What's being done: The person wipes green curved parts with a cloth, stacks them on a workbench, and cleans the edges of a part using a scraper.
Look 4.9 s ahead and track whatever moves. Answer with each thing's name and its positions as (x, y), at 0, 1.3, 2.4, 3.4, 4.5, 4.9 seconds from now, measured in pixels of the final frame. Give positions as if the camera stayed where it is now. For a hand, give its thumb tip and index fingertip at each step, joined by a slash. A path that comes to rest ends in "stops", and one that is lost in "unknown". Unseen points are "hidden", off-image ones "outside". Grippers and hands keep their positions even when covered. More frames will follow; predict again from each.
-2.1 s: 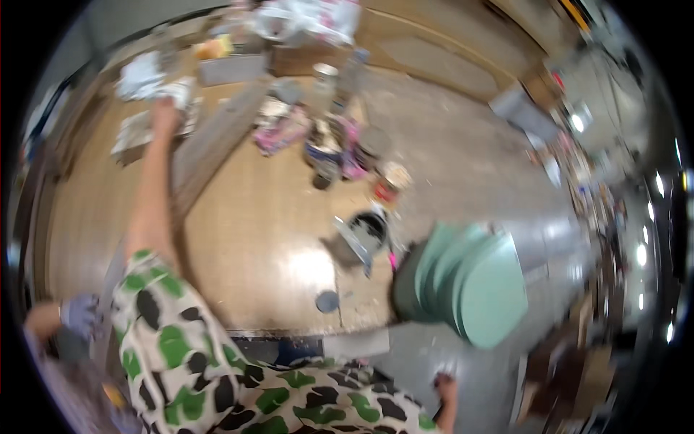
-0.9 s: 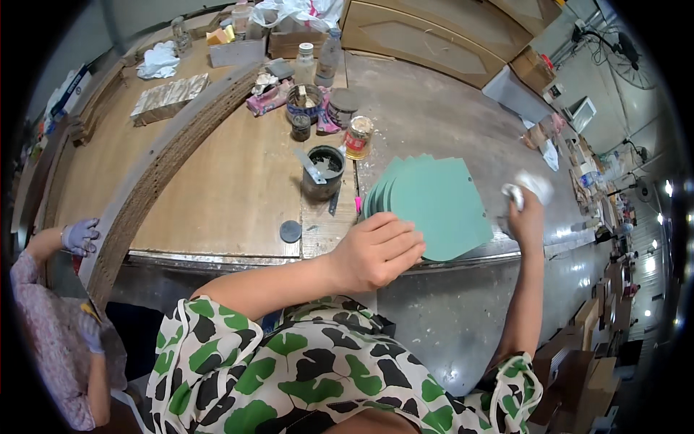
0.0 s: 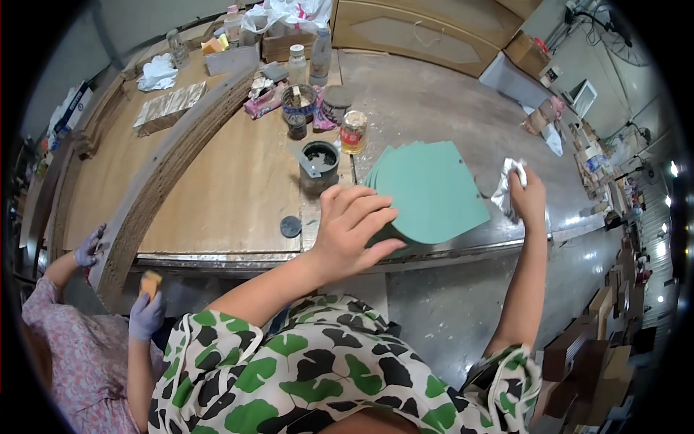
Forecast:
white cloth: (509, 187) (445, 177) (294, 224) (303, 253) (345, 268) (366, 283)
green rounded panel: (432, 193) (299, 137) (233, 211) (266, 217) (258, 236) (283, 247)
left hand: (393, 245)/(391, 206) (245, 167)/(275, 154) (231, 254)/(243, 234) (258, 226)/(286, 220) (291, 247)/(310, 246) (248, 240)/(253, 251)
right hand: (507, 171)/(512, 170) (422, 229)/(439, 189) (286, 220)/(286, 193) (287, 276)/(297, 241) (333, 282)/(340, 261) (359, 291)/(367, 274)

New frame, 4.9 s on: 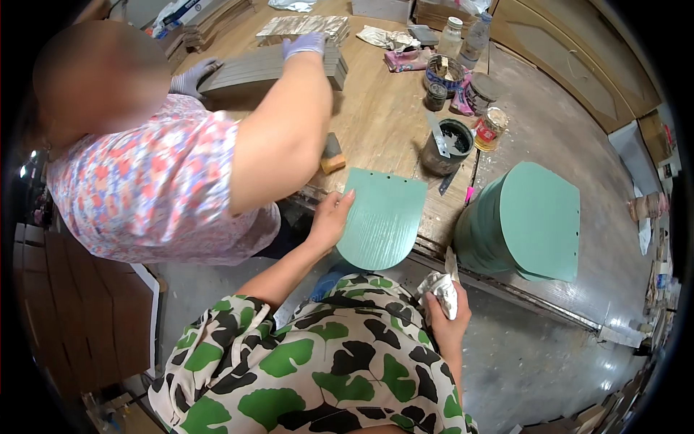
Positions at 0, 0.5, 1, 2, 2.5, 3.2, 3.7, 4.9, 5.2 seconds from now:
white cloth: (440, 291) (447, 307) (425, 292) (426, 280) (431, 298) (448, 307) (457, 313) (400, 116) (397, 146)
green rounded panel: (381, 218) (408, 258) (344, 234) (379, 203) (374, 179) (351, 162) stops
green rounded panel: (540, 220) (540, 220) (540, 220) (540, 220) (540, 220) (540, 220) (533, 227) (322, 142) (349, 121)
left hand: (349, 196)/(348, 208) (388, 230)/(386, 236) (322, 208)/(318, 223) (347, 175)/(343, 190) (337, 168)/(335, 161) (501, 280)/(553, 195) (475, 227)/(526, 222) (269, 147)/(307, 137) (317, 159)/(335, 145)
right hand: (430, 295)/(446, 283) (442, 305)/(450, 283) (424, 296)/(428, 285) (429, 275)/(432, 260) (436, 292)/(439, 288) (454, 301)/(458, 297) (465, 309)/(468, 305) (399, 117)/(406, 105) (402, 128)/(391, 124)

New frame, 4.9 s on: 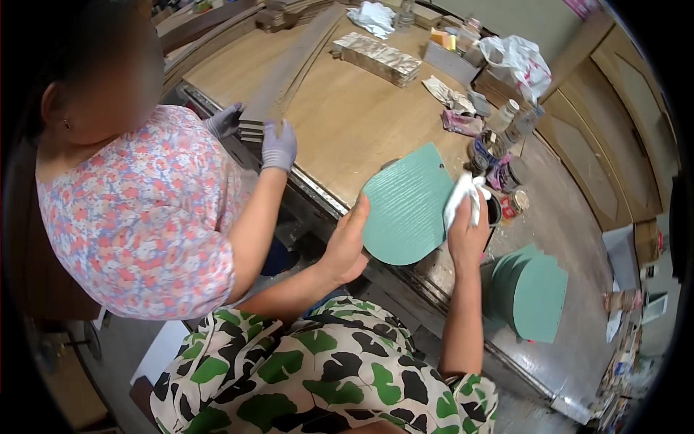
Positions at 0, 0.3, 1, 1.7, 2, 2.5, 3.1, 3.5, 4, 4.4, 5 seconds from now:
white cloth: (464, 200) (455, 226) (401, 312) (405, 198) (419, 280) (434, 298) (415, 296) (412, 296) (417, 296) (411, 294) (418, 318)
green rounded panel: (406, 206) (433, 198) (436, 246) (446, 244) (402, 209) (405, 252) (406, 237) (406, 237) (412, 253) (416, 257) (411, 235)
left hand: (360, 194)/(388, 192) (402, 224)/(408, 207) (413, 228)/(414, 224) (383, 225)/(388, 208) (360, 190)/(374, 191) (372, 199)/(395, 219) (397, 258)/(401, 237) (394, 259)/(400, 242) (401, 268)/(406, 254) (405, 274)/(409, 256) (392, 212)/(399, 203)
right hand: (464, 201)/(471, 190) (466, 214)/(454, 203) (440, 264)/(426, 257) (380, 237)/(402, 199) (424, 273)/(438, 258) (440, 278)/(441, 263) (429, 276)/(428, 264) (424, 275)/(425, 264) (425, 281)/(426, 269) (417, 280)/(418, 270) (430, 319)/(435, 305)

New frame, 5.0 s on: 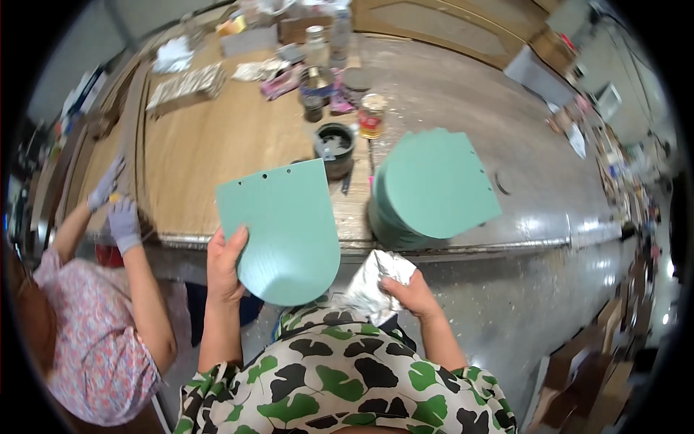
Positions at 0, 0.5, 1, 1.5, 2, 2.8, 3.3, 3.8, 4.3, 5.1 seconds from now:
white cloth: (376, 284) (476, 222) stops
green rounded panel: (281, 231) (419, 159) (416, 162) (404, 148) (433, 169) (462, 170) (456, 195) (452, 203) (439, 264) (455, 340)
stack of green rounded panels: (437, 184) (437, 184) (439, 193) (428, 177) (438, 182) (450, 181) (440, 197) (440, 204) (438, 262) (457, 339)
left hand: (244, 228)/(251, 213) (427, 124)/(412, 118) (428, 130)/(414, 129) (406, 121)/(400, 125) (423, 135)/(413, 143) (424, 181)/(405, 150) (413, 193)/(386, 169) (418, 212)/(384, 181) (419, 291)/(398, 212) (454, 346)/(438, 309)
right hand: (380, 280)/(380, 263) (494, 216)/(505, 208) (470, 233)/(476, 215) (451, 206)/(474, 194) (448, 206)/(469, 189) (501, 172)/(495, 176) (503, 206)/(505, 216) (515, 213)/(492, 201) (490, 290)/(475, 244) (473, 357)/(466, 336)

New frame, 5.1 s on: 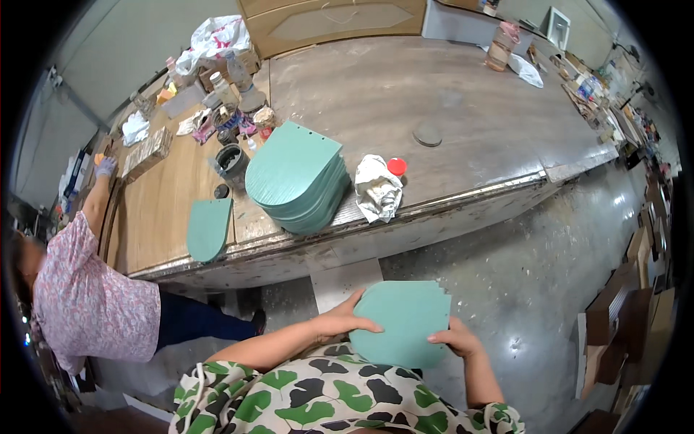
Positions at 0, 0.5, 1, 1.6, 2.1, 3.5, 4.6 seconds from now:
green rounded panel: (399, 323) (462, 214) (472, 196) (466, 178) (468, 180) (463, 183) (453, 179)
stack of green rounded panels: (401, 321) (454, 193) (461, 181) (457, 163) (459, 166) (460, 188) (450, 182)
left hand: (381, 327)/(373, 292) (437, 232)/(409, 171) (455, 203)/(421, 159) (451, 194)/(418, 150) (455, 195)/(422, 152) (441, 166)/(415, 168) (414, 149)/(409, 152)
right hand: (430, 340)/(423, 318) (485, 220)/(479, 168) (476, 191)/(467, 147) (478, 184)/(467, 141) (478, 187)/(465, 153) (484, 180)/(469, 191) (485, 188)/(464, 200)

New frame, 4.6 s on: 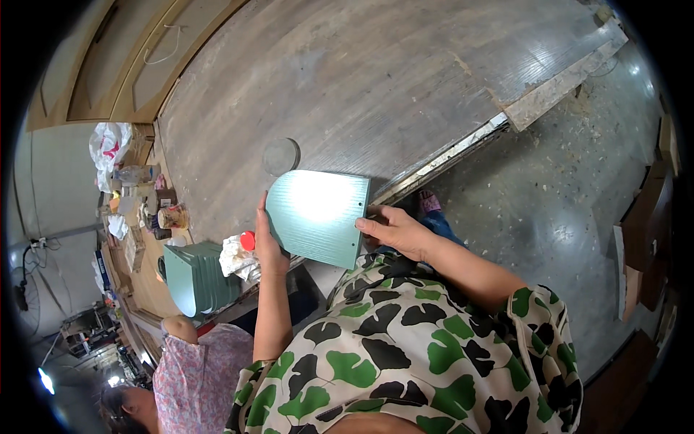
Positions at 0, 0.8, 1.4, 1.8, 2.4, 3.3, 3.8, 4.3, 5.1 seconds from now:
green rounded panel: (318, 217) (319, 216) (324, 210) (321, 196) (321, 185) (327, 171) (310, 196) stops
stack of green rounded panels: (318, 219) (319, 218) (324, 212) (321, 199) (321, 187) (326, 176) (320, 199) stops
stack of green rounded panels: (191, 279) (191, 279) (191, 279) (191, 279) (191, 279) (191, 279) (191, 279) (202, 269) (201, 277)
left hand: (257, 208)/(269, 193) (262, 209)/(273, 195) (265, 211)/(276, 197) (266, 212)/(274, 196) (267, 212)/(279, 194) (281, 201)/(283, 190) (191, 323)/(204, 312) (189, 299)/(206, 287) (200, 308)/(209, 297)
right hand: (357, 222)/(359, 218) (354, 220)/(358, 217) (358, 209)/(364, 210) (355, 181)/(370, 184) (349, 161)/(366, 165) (365, 143)/(371, 147) (193, 206)/(214, 201) (186, 251)/(207, 232) (185, 264)/(199, 249)

